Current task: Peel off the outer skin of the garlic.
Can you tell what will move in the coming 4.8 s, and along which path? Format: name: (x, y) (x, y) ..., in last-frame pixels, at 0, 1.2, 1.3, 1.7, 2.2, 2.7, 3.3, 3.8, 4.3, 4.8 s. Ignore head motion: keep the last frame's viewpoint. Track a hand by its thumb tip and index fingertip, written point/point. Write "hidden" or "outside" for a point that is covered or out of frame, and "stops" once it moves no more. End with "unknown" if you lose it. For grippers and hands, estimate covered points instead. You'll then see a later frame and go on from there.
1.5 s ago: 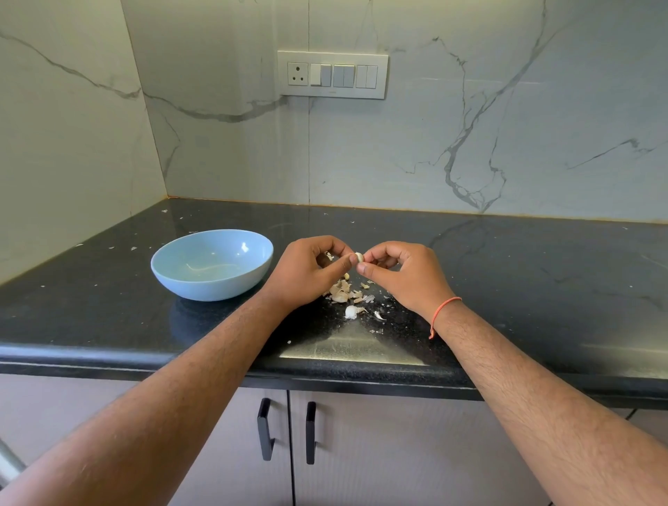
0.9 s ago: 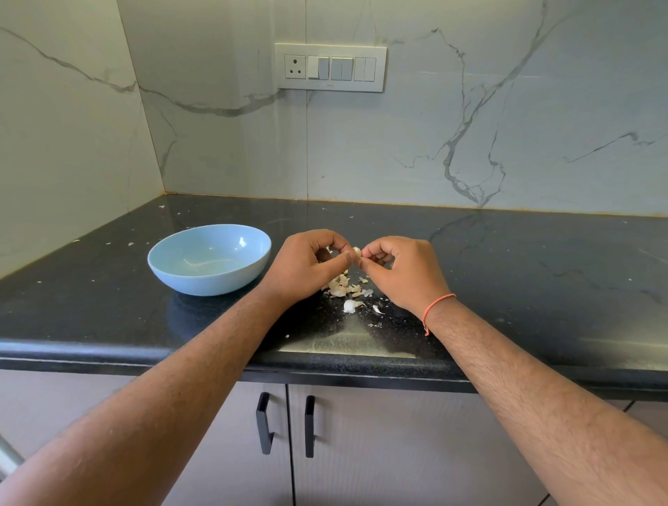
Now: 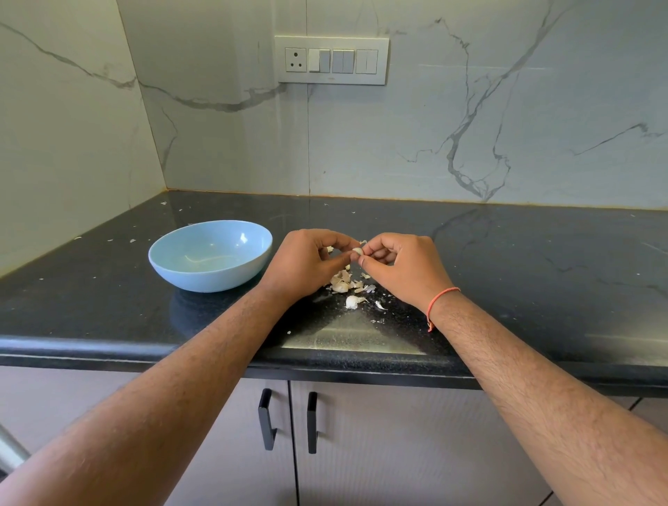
small garlic clove: (357, 251) (354, 237) (351, 234) (351, 238) stops
left hand: (356, 254)/(360, 246) (345, 241)/(351, 239) (344, 239)/(347, 232) (346, 243)/(344, 239) (348, 245)/(348, 244) (347, 243)/(349, 240) (341, 244)/(344, 250) (357, 253)/(357, 238) (346, 242)/(350, 237) (346, 247)/(347, 238)
right hand: (357, 258)/(361, 256) (367, 247)/(360, 251) (367, 244)/(361, 248) (367, 250)/(354, 240) (361, 249)/(357, 244) (361, 247)/(360, 246) (358, 249)/(357, 250) (360, 250)/(360, 253) (360, 248)/(356, 247) (359, 249)/(359, 245)

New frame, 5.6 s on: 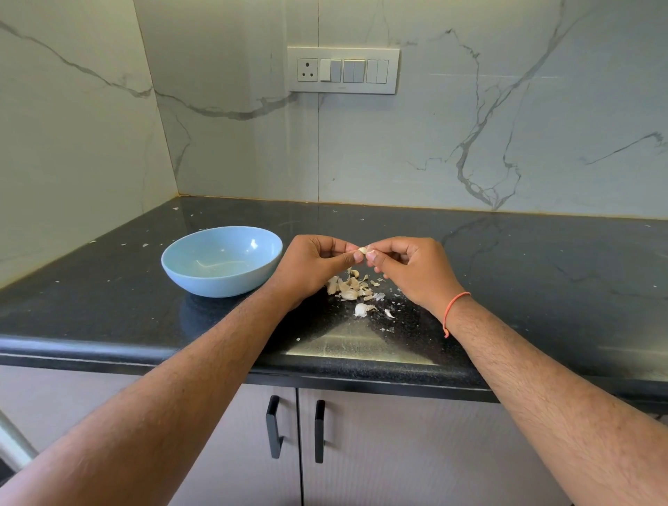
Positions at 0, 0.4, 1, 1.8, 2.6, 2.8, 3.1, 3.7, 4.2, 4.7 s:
small garlic clove: (364, 250) (361, 245) (375, 236) (365, 250) (356, 245) (358, 249) (363, 248) stops
right hand: (371, 254)/(366, 253) (369, 248)/(365, 243) (382, 241)/(377, 238) (367, 255)/(366, 255) (381, 261)/(373, 258) (383, 255)/(377, 269) (371, 257)/(369, 249) (370, 255)/(371, 253) (371, 258)/(369, 257) (372, 252)/(369, 257)

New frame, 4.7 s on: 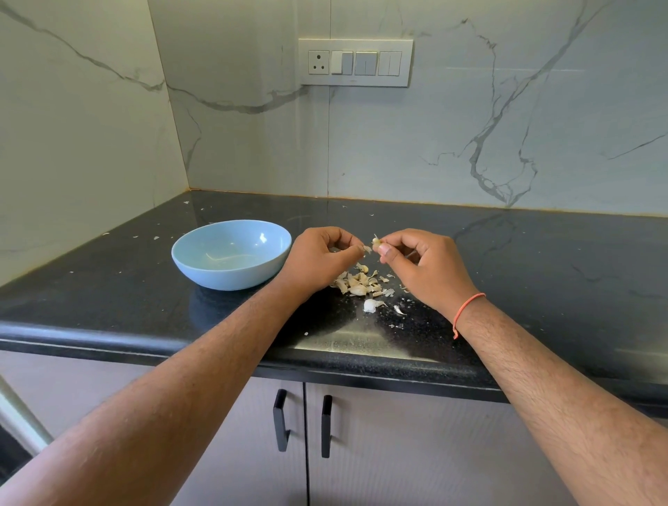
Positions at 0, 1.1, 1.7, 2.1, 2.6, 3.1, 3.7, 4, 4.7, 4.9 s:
left hand: (358, 249)/(360, 250) (367, 247)/(369, 246) (349, 250)/(364, 233) (367, 243)/(368, 237) (361, 241)/(365, 246) (346, 253)/(363, 246) (366, 245)/(369, 241) (366, 247)/(368, 247) (346, 258)/(364, 249) (381, 263)/(376, 241)

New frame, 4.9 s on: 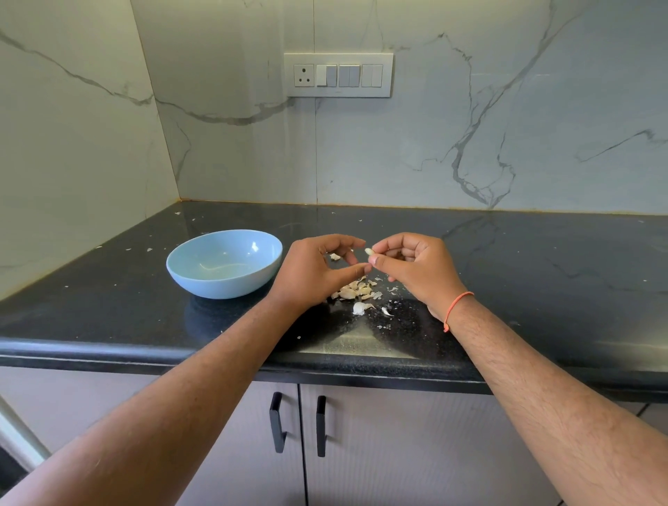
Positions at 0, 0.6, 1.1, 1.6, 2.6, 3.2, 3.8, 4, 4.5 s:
small garlic clove: (369, 251) (318, 224) (241, 237) hidden hidden hidden hidden hidden hidden
garlic clove with white papery skin: (360, 308) (360, 308) (360, 308) (360, 308) (357, 303) (367, 279) (360, 274) (358, 272) (351, 261)
left hand: (368, 268)/(363, 247) (307, 222)/(312, 227) (228, 237)/(231, 250) (256, 246)/(265, 247) (354, 303)/(358, 298) (351, 285)/(352, 285) (353, 276)/(353, 282) (353, 273)/(353, 277) (344, 264)/(346, 272)
right hand: (372, 258)/(376, 252) (324, 229)/(323, 232) (249, 239)/(248, 244) (303, 252)/(298, 256) (357, 305)/(365, 302) (378, 280)/(373, 282) (368, 277)/(362, 276) (360, 278)/(359, 270) (354, 272)/(350, 260)

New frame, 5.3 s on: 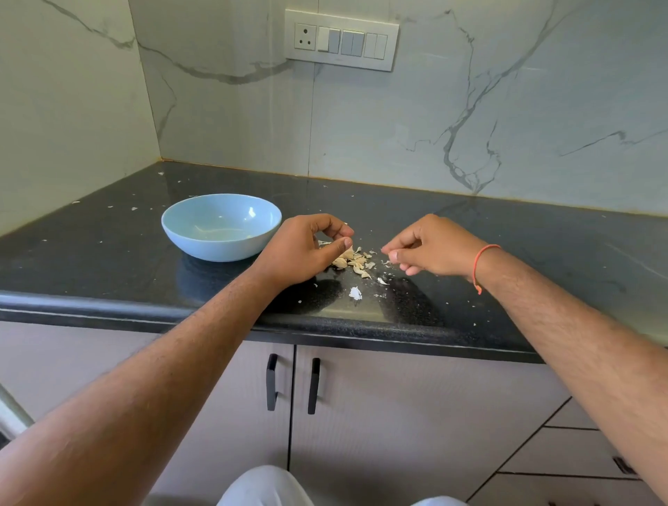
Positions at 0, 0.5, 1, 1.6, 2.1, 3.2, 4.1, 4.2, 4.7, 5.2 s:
garlic clove with white papery skin: hidden hidden hidden (389, 263) (394, 260) (355, 238) (351, 240) stops
left hand: (348, 240)/(349, 235) (347, 240)/(347, 235) (344, 238)/(345, 236) (342, 236)/(343, 233) (342, 235)/(343, 235) (350, 246)/(351, 237) (341, 234)/(341, 252) stops
right hand: (390, 255)/(383, 254) (390, 260)/(393, 258) (390, 265)/(390, 263) (396, 265)/(391, 260) (401, 253)/(401, 262) (360, 235)/(359, 238) (358, 238)/(357, 241) (360, 236)/(358, 240) (361, 243)/(362, 246) (360, 243)/(356, 245)

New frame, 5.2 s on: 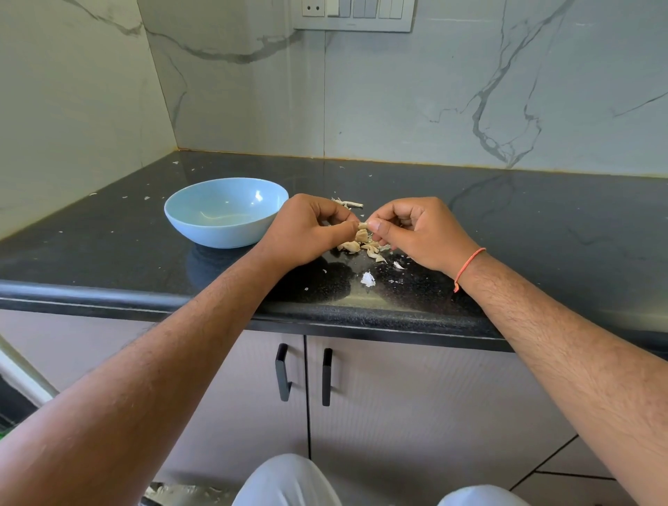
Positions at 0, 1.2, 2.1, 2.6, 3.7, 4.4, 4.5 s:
garlic clove with white papery skin: (363, 224) (364, 215) (367, 208) (367, 220) (363, 218) (363, 215) (365, 211)
left hand: (352, 227)/(355, 231) (356, 218)/(355, 222) (356, 225)/(352, 227) (361, 221)/(361, 213) (352, 210)/(354, 224) (353, 209)/(353, 219) (355, 208)/(356, 212)
right hand: (372, 224)/(369, 226) (369, 222)/(370, 217) (371, 214)/(370, 208) (368, 225)/(369, 227) stops

